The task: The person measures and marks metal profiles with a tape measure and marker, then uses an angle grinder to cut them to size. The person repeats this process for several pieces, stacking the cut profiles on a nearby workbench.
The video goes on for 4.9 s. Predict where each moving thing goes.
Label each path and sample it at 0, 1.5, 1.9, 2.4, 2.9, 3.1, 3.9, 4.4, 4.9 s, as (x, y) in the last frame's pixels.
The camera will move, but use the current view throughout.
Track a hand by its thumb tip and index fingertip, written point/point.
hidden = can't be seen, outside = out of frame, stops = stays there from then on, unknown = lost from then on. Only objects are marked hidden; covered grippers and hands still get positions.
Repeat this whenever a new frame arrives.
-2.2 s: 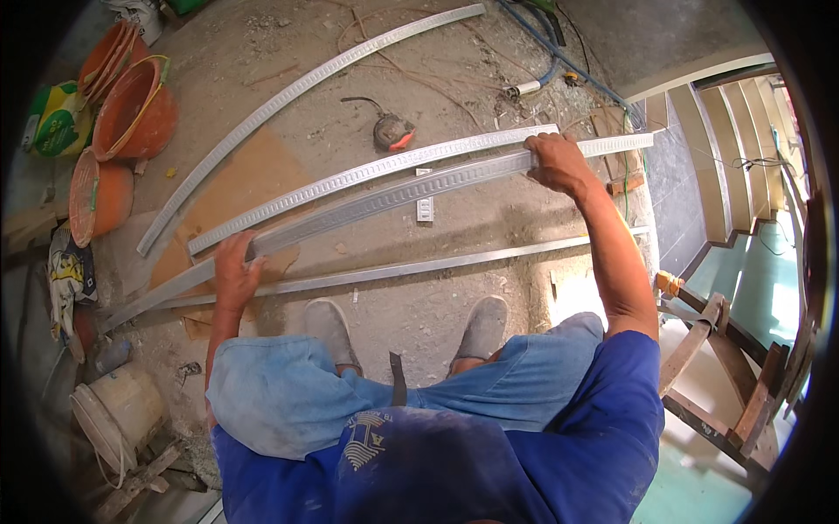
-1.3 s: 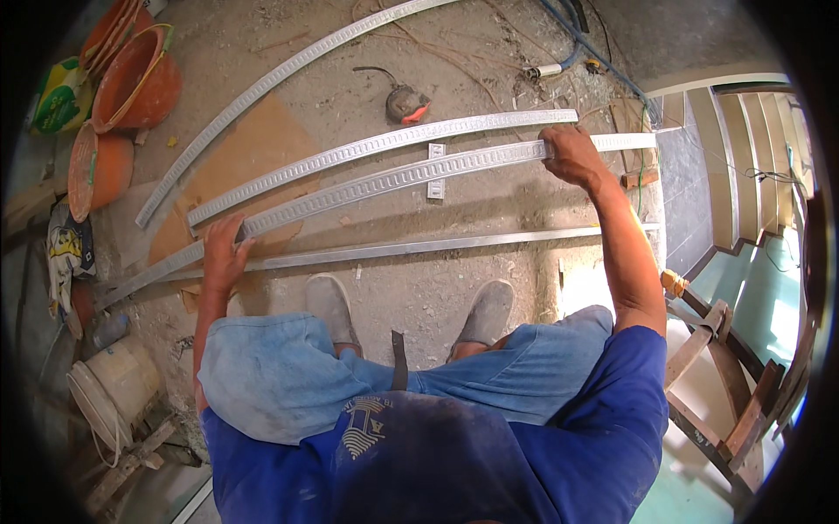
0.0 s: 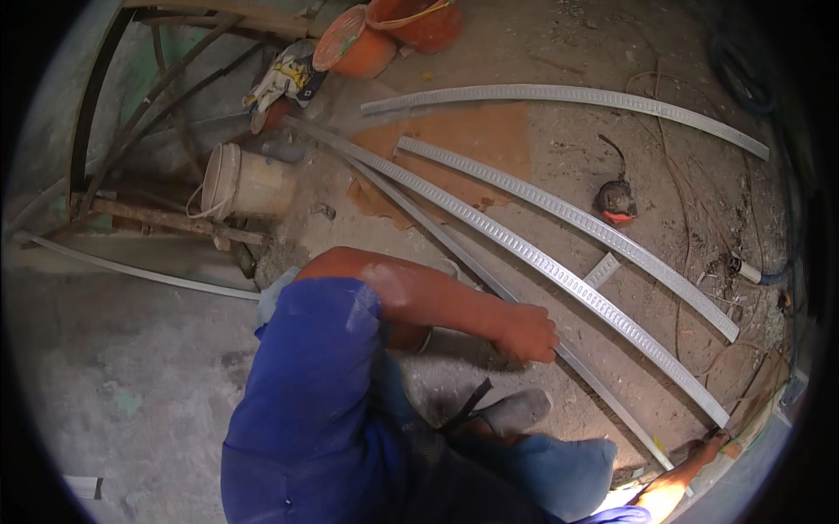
long ribbed silver metal profile: (496, 284) (591, 278) (588, 307) (582, 318) (515, 257) (514, 260) (518, 267) (520, 271) (573, 320)
short wooden block: hidden (638, 342) (591, 390) (606, 369) (596, 358) (598, 359) (597, 360) (596, 363) (601, 374)
left hand: (528, 358)/(538, 350) (535, 256)/(559, 242) (546, 288)/(569, 278) (581, 330)/(601, 320) (590, 342)/(614, 335) (591, 345)/(616, 338) (593, 352)/(614, 333) (568, 328)/(581, 311) (561, 321)/(581, 305)
right hand: (725, 431)/(718, 429) (624, 366)/(623, 353) (574, 408)/(584, 394) (589, 383)/(599, 372) (580, 374)/(610, 374) (583, 373)/(612, 374) (583, 371)/(613, 374) (580, 372)/(610, 374) (564, 385)/(594, 385)

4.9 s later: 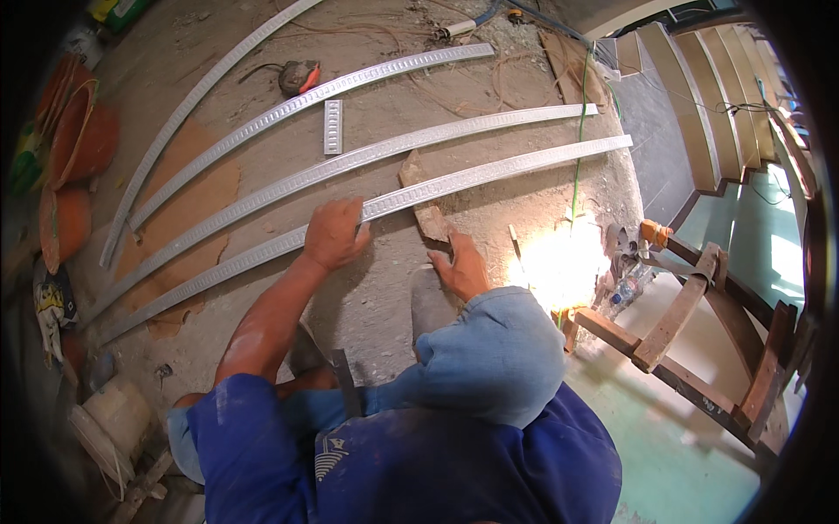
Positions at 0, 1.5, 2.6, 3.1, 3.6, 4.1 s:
long ribbed silver metal profile: (363, 211) (394, 206) stops
green angle grinder: hidden (538, 276) (544, 181) (535, 189) (533, 183) (529, 189)
left hand: (364, 227)/(360, 200) (498, 277)/(490, 262) (507, 269)/(519, 215) (495, 260)/(525, 234) (495, 265)/(525, 251) (499, 274)/(529, 258)
right hand: (432, 255)/(450, 227) (524, 289)/(529, 282) (555, 172)/(527, 167) (548, 180)/(522, 172) (542, 184)/(514, 173) (539, 197)/(515, 191)

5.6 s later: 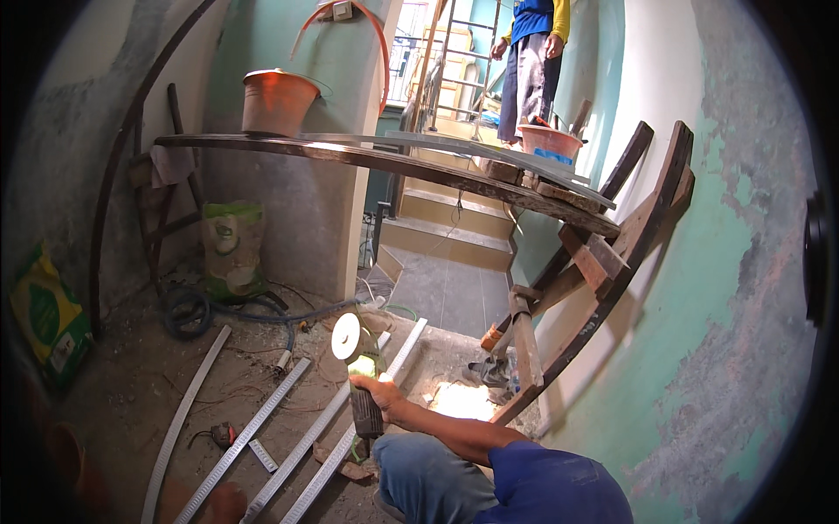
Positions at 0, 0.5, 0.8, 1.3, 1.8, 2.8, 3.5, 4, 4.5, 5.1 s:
long ribbed silver metal profile: (296, 455) (297, 455) (298, 455) (296, 456) (295, 457) (294, 463) (292, 463) (291, 464) (275, 483) (273, 486)
green angle grinder: (362, 377) (362, 384) (363, 385) (359, 387) (360, 388) (357, 392) (355, 395) stops
left hand: (244, 493)/(238, 489) (258, 498)/(251, 492) (257, 498)/(249, 493) (256, 500)/(248, 495) (256, 502)/(248, 497) (254, 504)/(247, 501) (252, 506)/(245, 501) (250, 505)/(243, 500) (247, 504)/(237, 496) (267, 516)/(254, 507)
right hand: (354, 377)/(355, 384) (351, 385)/(355, 393) (352, 386)/(356, 394) (349, 390)/(353, 398) (349, 391)/(354, 400) (346, 397)/(351, 400) (345, 400)/(349, 401) (345, 402)/(349, 401) (347, 400)/(352, 398) (347, 404)/(351, 406)

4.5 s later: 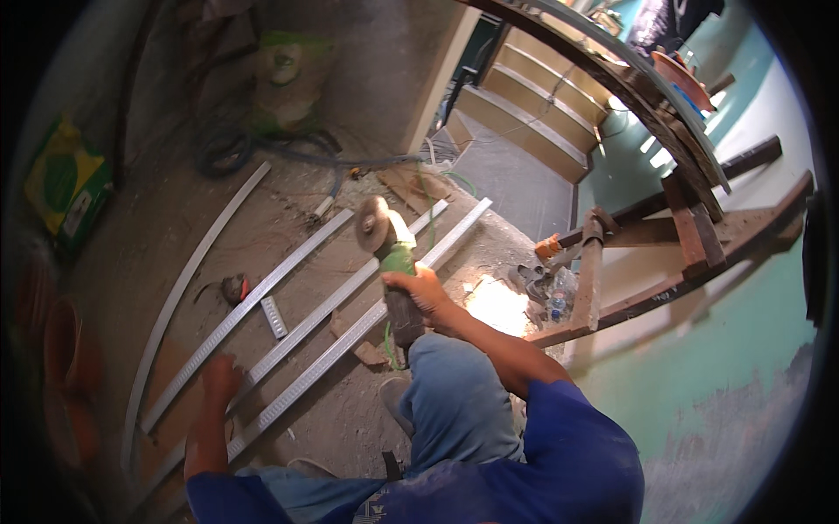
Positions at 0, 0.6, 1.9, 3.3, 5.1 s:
long ribbed silver metal profile: (278, 354) (274, 354) (251, 305) (236, 325) (262, 336)
green angle grinder: (399, 272) (397, 277) (389, 282) (522, 194) (530, 230)
left hand: (243, 371)/(235, 360) (261, 386)/(250, 374) (220, 367)/(212, 358) (211, 360)/(208, 356) (232, 378)/(225, 374)
right hand: (389, 275)/(394, 273) (388, 279)/(390, 281) (379, 283)/(386, 279) (513, 195)/(497, 187) (514, 240)/(539, 206)

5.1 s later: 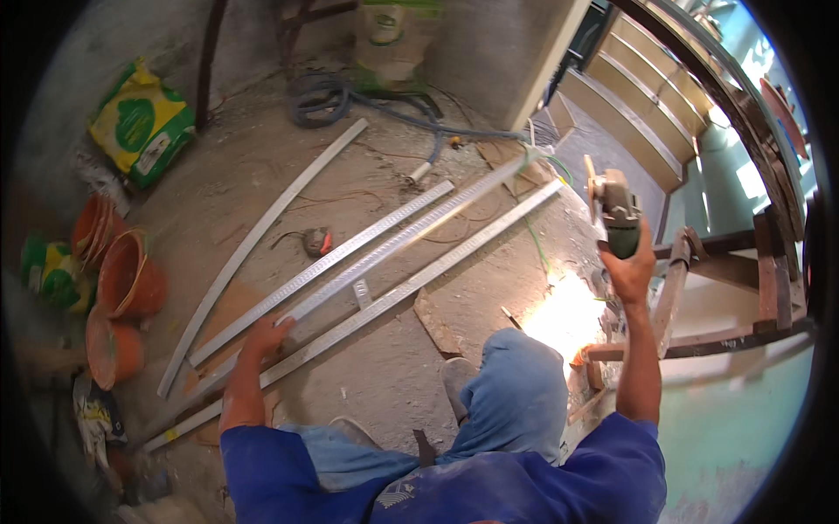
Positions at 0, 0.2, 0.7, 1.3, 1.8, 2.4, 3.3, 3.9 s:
long ribbed silver metal profile: (328, 291) (323, 283) (323, 267) (271, 301) (243, 361) (262, 328) (280, 304) (280, 304)
green angle grinder: (621, 229) (615, 226) (615, 255) (585, 268) (572, 263) (571, 279) (519, 255) (473, 259)
left hand: (288, 327)/(281, 321) (285, 329)/(268, 323) (277, 322)/(267, 309) (328, 291)/(318, 278) (296, 334)/(289, 322) (236, 358)/(221, 345) (509, 324)/(496, 288) (493, 326)/(468, 291)
right hand: (604, 237)/(635, 206) (595, 232)/(617, 212) (597, 261)/(613, 250) (576, 285)/(586, 272) (563, 275)/(572, 265) (563, 287)/(572, 278) (523, 263)/(506, 256) (466, 275)/(468, 262)

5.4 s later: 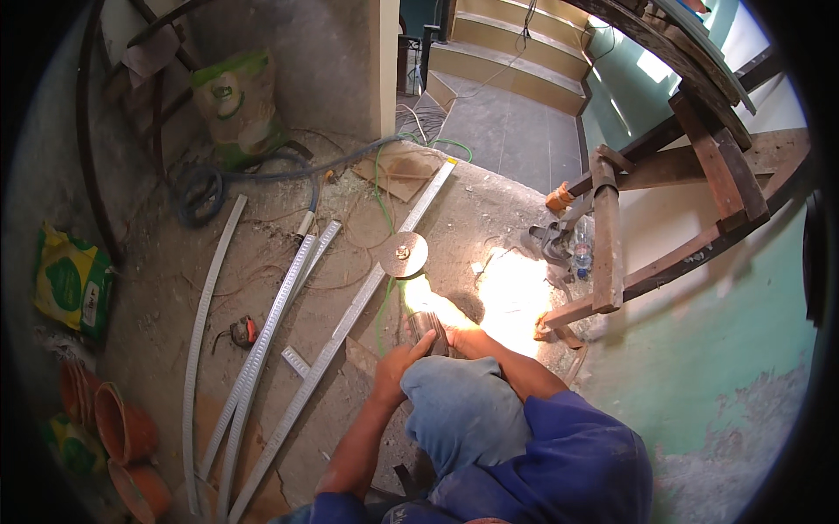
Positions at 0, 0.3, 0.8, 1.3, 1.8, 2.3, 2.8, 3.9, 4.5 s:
long ribbed silver metal profile: (315, 375) (315, 375) (315, 375) (315, 375) (315, 375) (333, 374) (339, 367) (371, 368) (374, 374)
green angle grinder: (418, 296) (420, 296) (433, 291) (433, 295) (461, 265) (496, 228) (509, 259) (510, 282) (499, 288)
left hand: (428, 366)/(431, 333) (433, 367)/(435, 334) (447, 366)/(449, 332) (451, 365)/(446, 328) (400, 360)/(389, 324) (306, 410)/(293, 396) (305, 412)/(295, 400) (318, 430)/(317, 410) (331, 440)/(320, 423)
right hand: (419, 297)/(408, 305) (420, 292)/(410, 304) (441, 290)/(426, 309) (440, 291)/(428, 308) (461, 267)/(455, 272) (489, 246)/(493, 232) (507, 268)/(508, 258) (505, 287)/(506, 276) (500, 295)/(498, 285)

